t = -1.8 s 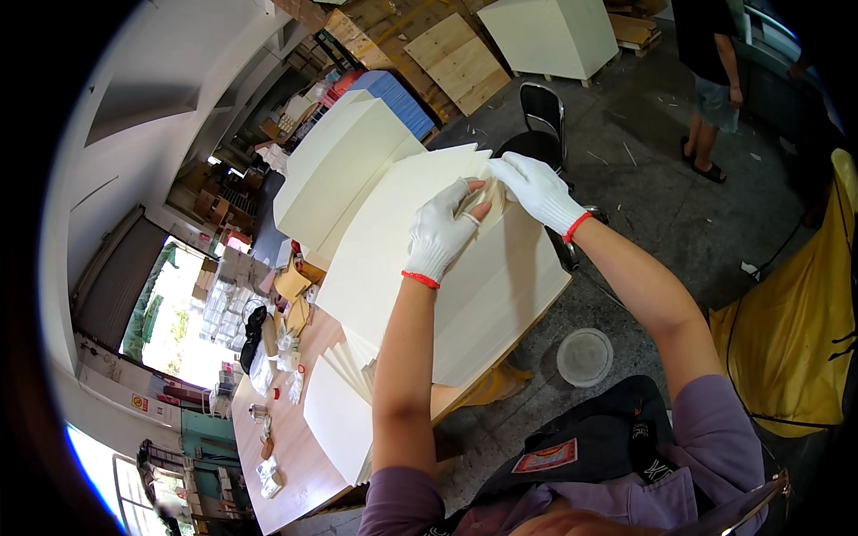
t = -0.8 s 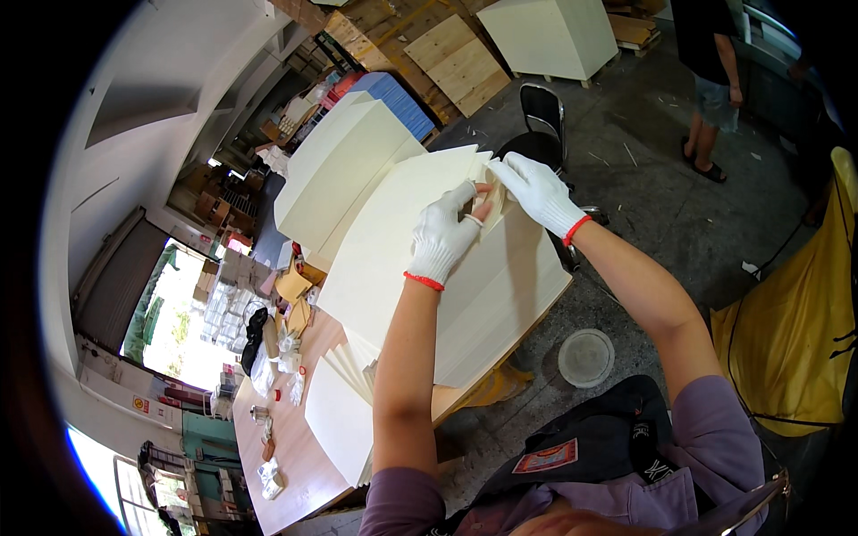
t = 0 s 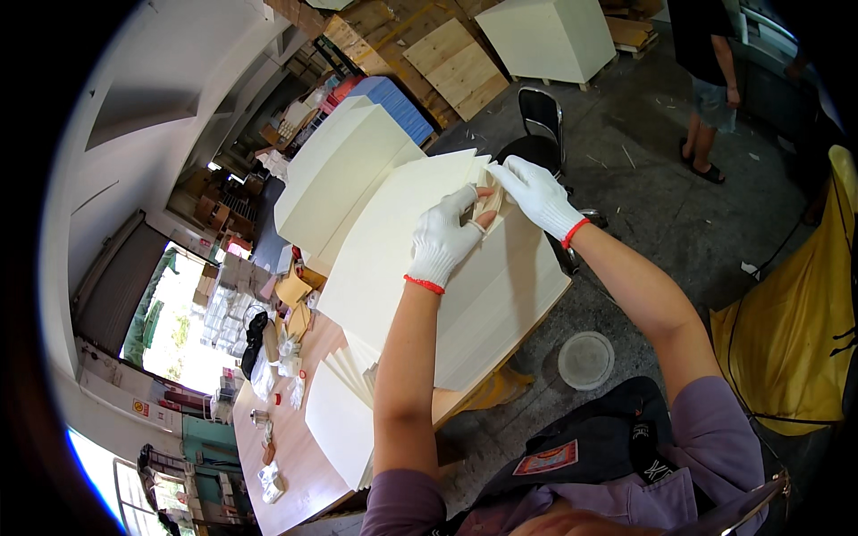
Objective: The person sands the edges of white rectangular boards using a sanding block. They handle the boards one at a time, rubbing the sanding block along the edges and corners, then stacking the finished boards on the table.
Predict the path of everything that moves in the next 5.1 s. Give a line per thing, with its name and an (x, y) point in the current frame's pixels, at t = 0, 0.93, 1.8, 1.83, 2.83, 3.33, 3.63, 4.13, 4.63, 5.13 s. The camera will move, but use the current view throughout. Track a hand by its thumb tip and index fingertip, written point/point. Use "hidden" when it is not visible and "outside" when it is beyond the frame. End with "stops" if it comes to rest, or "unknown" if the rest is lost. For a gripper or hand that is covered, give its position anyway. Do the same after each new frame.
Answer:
bunch of white sheets: (393, 245) (400, 242) (433, 277) (449, 286) (274, 415) (329, 429) (331, 424) stops
bunch of white sheets: hidden hidden hidden hidden (423, 253) (423, 253) (423, 253) (423, 253) (404, 238) (409, 226)
left hand: (489, 211)/(484, 191) (461, 232)/(461, 204) (367, 389)/(394, 365) (363, 387)/(393, 363) (326, 461)/(322, 455) (363, 456)/(364, 452) (357, 451)/(360, 445) (385, 457)/(382, 445) (443, 220)/(445, 204) (461, 215)/(454, 207)
right hand: (493, 167)/(511, 184) (460, 181)/(453, 188) (515, 232)/(506, 230) (531, 237)/(522, 233) (332, 430)/(340, 419) (369, 422)/(382, 423) (370, 417)/(376, 421) (477, 335)/(480, 325) (487, 198)/(524, 183) (476, 199)/(496, 182)

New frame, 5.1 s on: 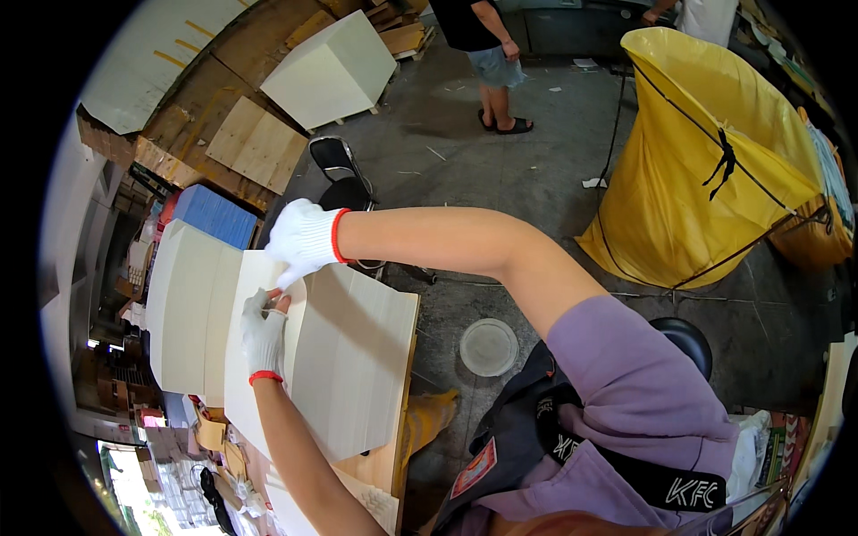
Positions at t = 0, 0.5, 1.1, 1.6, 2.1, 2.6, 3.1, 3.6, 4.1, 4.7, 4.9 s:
bunch of white sheets: (255, 328) (262, 358) (258, 360) stops
left hand: (284, 298)/(277, 292) (287, 300)/(285, 275) (292, 291)/(281, 271) (300, 295)/(289, 278) (300, 294)/(292, 280) (289, 290)/(286, 273) (302, 296)/(290, 274) (299, 293)/(292, 269) (296, 292)/(289, 272) (291, 288)/(285, 268) (299, 290)/(292, 272)
right hand: (284, 279)/(296, 253) (273, 244)/(300, 251) (281, 242)/(302, 249) (281, 242)/(302, 248) (282, 243)/(304, 247) (282, 245)/(305, 250) (283, 242)/(304, 245) (309, 267)/(329, 247) (285, 247)/(305, 252) stops

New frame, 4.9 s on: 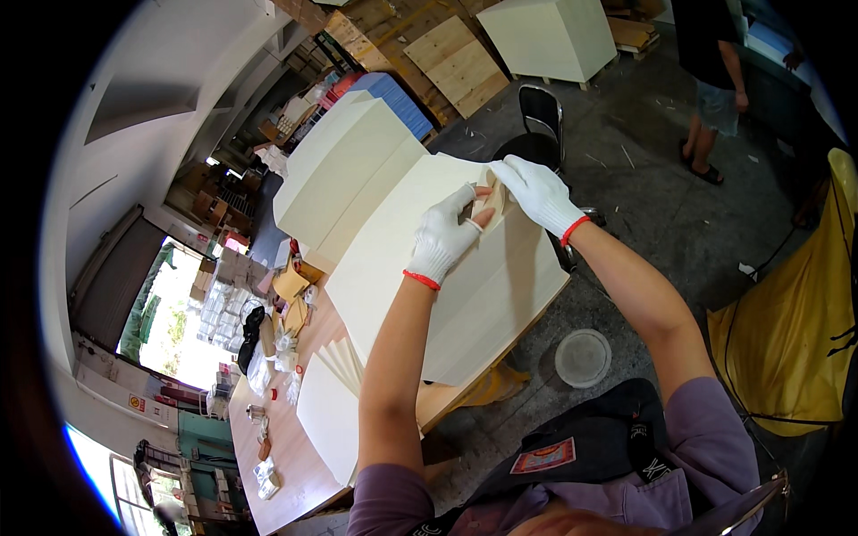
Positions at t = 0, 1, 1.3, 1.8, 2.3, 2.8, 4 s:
right hand: (496, 164)/(504, 176) (496, 166)/(509, 178) (496, 167)/(510, 178) (511, 173)/(534, 186) (498, 190)/(511, 180) (499, 169)/(507, 183) (500, 169)/(514, 183)

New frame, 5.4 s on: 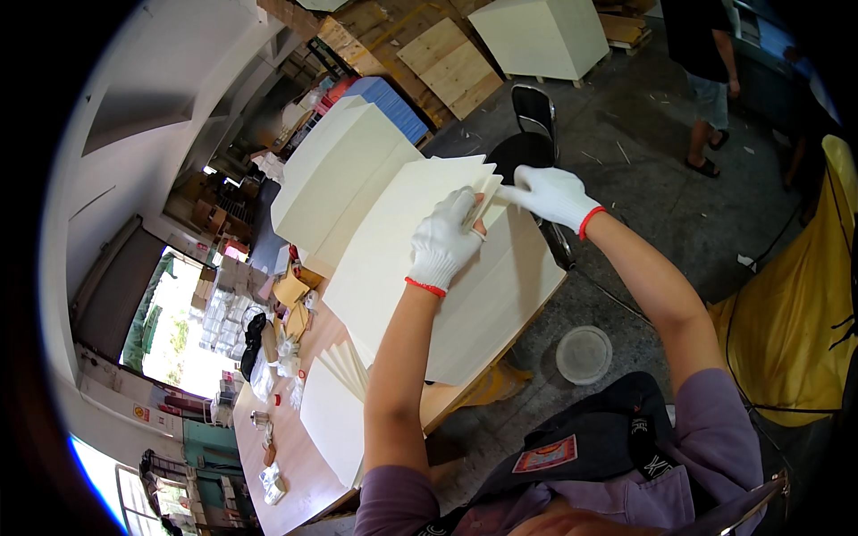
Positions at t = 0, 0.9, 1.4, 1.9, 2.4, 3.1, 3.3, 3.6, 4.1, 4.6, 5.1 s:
bunch of white sheets: (390, 247) (393, 244) (393, 244) (394, 243) (395, 242) (394, 249) (391, 251) (396, 256) (421, 319) (289, 414) (307, 437)
left hand: (475, 223)/(479, 192) (483, 212)/(477, 193) (484, 214)/(481, 197) (481, 207)/(483, 194) (477, 207)/(480, 190) (482, 218)/(490, 192) (475, 214)/(481, 185) (452, 316)/(460, 303) (386, 378)/(416, 353) (344, 464)/(334, 451) (357, 454)/(355, 451)
right hand: (502, 183)/(525, 189) (491, 171)/(499, 182) (494, 171)/(500, 179) (493, 172)/(504, 180) (494, 171)/(507, 182) (494, 161)/(511, 166) (492, 153)/(488, 159) (440, 218)/(434, 216) (547, 244)/(537, 243) (376, 369)/(366, 354) (360, 416)/(372, 417)

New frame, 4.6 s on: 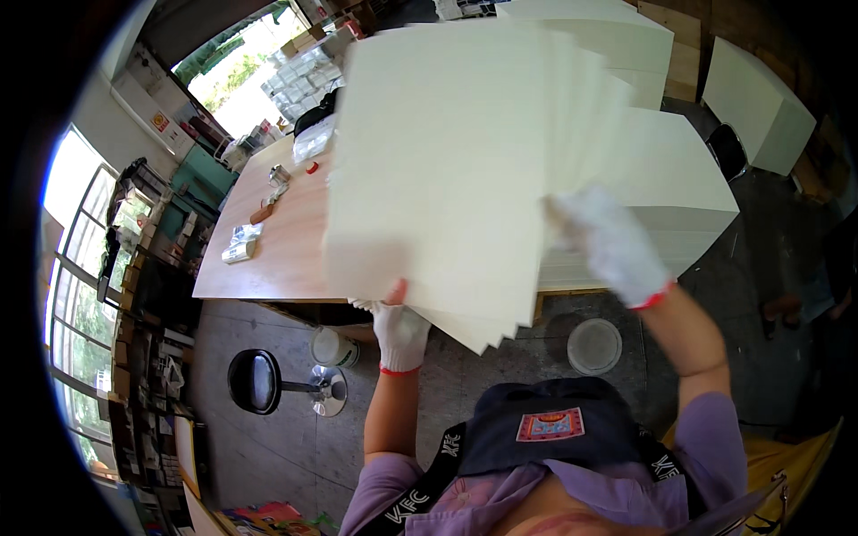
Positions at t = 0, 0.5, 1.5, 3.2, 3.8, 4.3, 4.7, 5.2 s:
bunch of white sheets: (456, 181) (367, 218) (647, 242) stops
left hand: (401, 280)/(395, 258) (377, 272)/(374, 267) (410, 330)/(413, 319) (682, 176)/(682, 170) (689, 185)/(694, 178) (681, 178)/(690, 176) stops
right hand: (565, 217)/(552, 194) (424, 240)/(430, 249) (600, 339)/(589, 350) (713, 158)/(710, 169) (726, 165)/(717, 179) (716, 169)/(713, 176) (706, 165)/(712, 174) (717, 169)/(712, 175)

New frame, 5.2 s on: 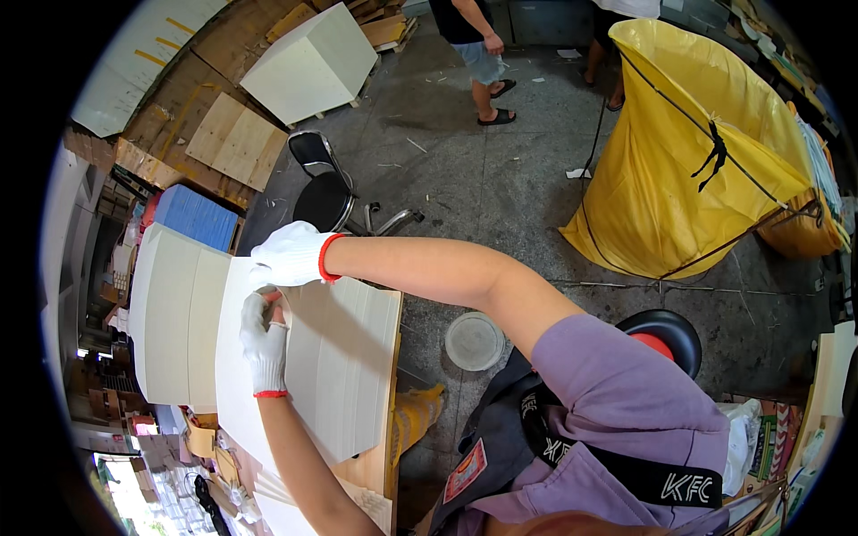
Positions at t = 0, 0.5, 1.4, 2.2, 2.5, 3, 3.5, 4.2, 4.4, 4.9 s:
bunch of white sheets: (247, 346) (244, 352) (251, 363) stops
left hand: (276, 311)/(275, 299) (277, 316)/(272, 297) (291, 302)/(276, 285) (290, 302)/(278, 289) (286, 302)/(276, 287) (290, 301)/(277, 293) (281, 300)/(276, 287) (284, 308)/(272, 277) (285, 301)/(275, 273) (284, 298)/(275, 279)
right hand: (261, 279)/(275, 270) (266, 274)/(277, 268) (267, 252)/(292, 261) (268, 252)/(290, 256) (267, 254)/(289, 258) (267, 254)/(290, 260) (268, 253)/(291, 259) (293, 269)/(317, 252) (297, 276)/(311, 252) (270, 252)/(290, 258)

